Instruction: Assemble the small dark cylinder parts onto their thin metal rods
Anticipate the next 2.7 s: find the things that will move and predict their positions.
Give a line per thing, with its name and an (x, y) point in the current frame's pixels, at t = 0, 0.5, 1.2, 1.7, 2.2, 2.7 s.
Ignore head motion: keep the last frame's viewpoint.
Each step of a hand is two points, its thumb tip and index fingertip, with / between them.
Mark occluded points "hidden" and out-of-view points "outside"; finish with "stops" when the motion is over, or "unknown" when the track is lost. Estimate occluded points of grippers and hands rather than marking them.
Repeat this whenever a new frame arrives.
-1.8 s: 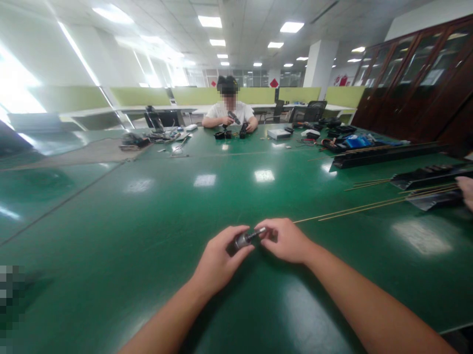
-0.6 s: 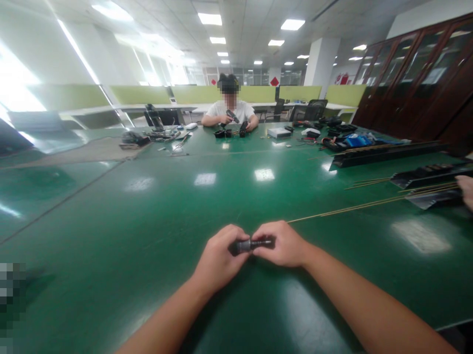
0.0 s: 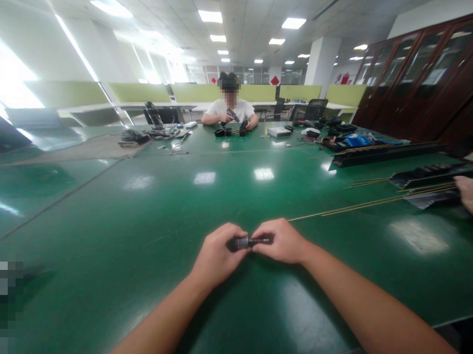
dark cylinder part with thin metal shaft: (242, 243) (241, 241) (238, 239) (236, 237) (234, 235) (226, 229)
left hand: (246, 246)/(246, 240) (245, 244)/(244, 239) (240, 243)/(240, 236) (239, 242)/(239, 234) (238, 240)/(236, 232) (234, 234)/(228, 225)
right hand: (255, 249)/(252, 245) (255, 245)/(252, 244) (257, 243)/(254, 241) (259, 241)/(256, 239) (260, 238)/(257, 236) (261, 236)/(258, 231)

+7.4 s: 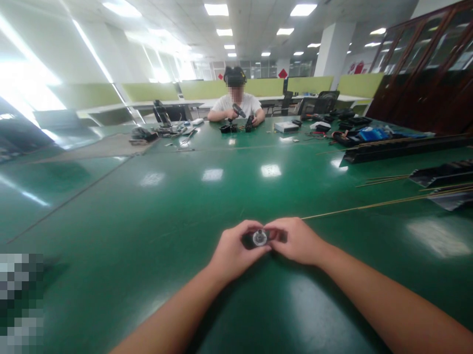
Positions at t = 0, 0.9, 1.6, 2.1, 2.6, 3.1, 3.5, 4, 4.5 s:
dark cylinder part with thin metal shaft: (259, 238) (256, 236) (257, 238) (258, 238) (259, 240) (257, 238) (257, 237) (254, 234) (251, 231)
left hand: (267, 247)/(264, 230) (261, 242)/(261, 232) (266, 245)/(263, 233) (265, 246)/(264, 233) (267, 247)/(265, 235) (264, 246)/(264, 234) (265, 244)/(263, 233) (262, 240)/(260, 229) (257, 235)/(257, 225)

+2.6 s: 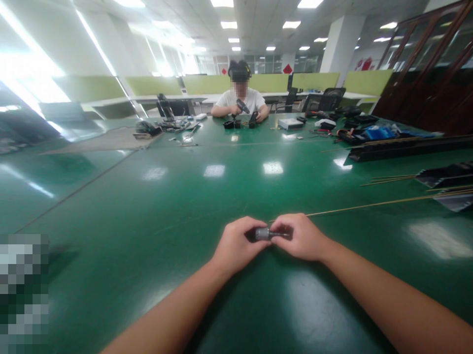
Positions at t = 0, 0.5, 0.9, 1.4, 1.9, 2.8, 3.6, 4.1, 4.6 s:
dark cylinder part with thin metal shaft: (262, 234) (261, 232) (260, 231) (258, 228) (255, 225) (251, 221) (187, 233) (139, 265) (42, 330)
left hand: (269, 242)/(267, 230) (267, 241)/(266, 229) (267, 239)/(266, 227) (264, 234)/(263, 224) (260, 230)/(260, 220) (256, 227)/(254, 216) (205, 237)/(191, 225) unknown
right hand: (275, 240)/(271, 236) (275, 239)/(272, 236) (274, 237)/(273, 235) (274, 234)/(274, 232) (275, 231)/(274, 229) (276, 226)/(276, 225) (272, 234)/(272, 232) (271, 237)/(270, 234) (267, 253)/(266, 247)

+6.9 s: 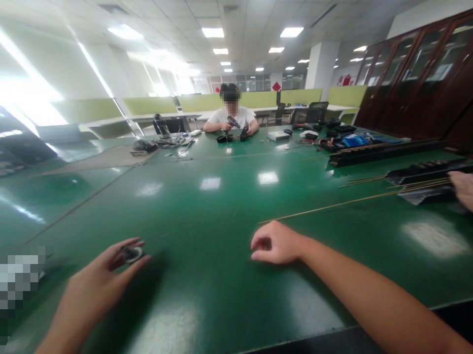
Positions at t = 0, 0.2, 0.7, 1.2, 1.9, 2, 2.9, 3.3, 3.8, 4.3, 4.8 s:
dark cylinder part with thin metal shaft: hidden (210, 223) (251, 229) (250, 231) (247, 227) (247, 226) (242, 228) (244, 230) (245, 232) stops
right hand: (253, 261)/(253, 254) (254, 253)/(256, 248) (260, 247)/(265, 242) (258, 249)/(266, 244) (257, 253)/(264, 246) (257, 253)/(265, 245) (262, 232)/(260, 229) (260, 238)/(255, 230) (257, 239)/(256, 234) stops

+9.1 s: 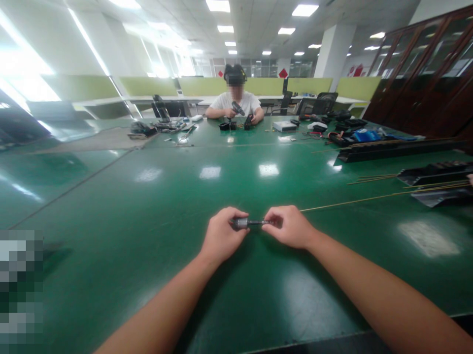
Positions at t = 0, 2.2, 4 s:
dark cylinder part with thin metal shaft: (242, 223) (35, 321) (35, 321)
left hand: (245, 228)/(247, 219) (186, 256)/(184, 242) unknown
right hand: (265, 228)/(266, 226) (259, 237)/(261, 236) (258, 254)/(257, 248)

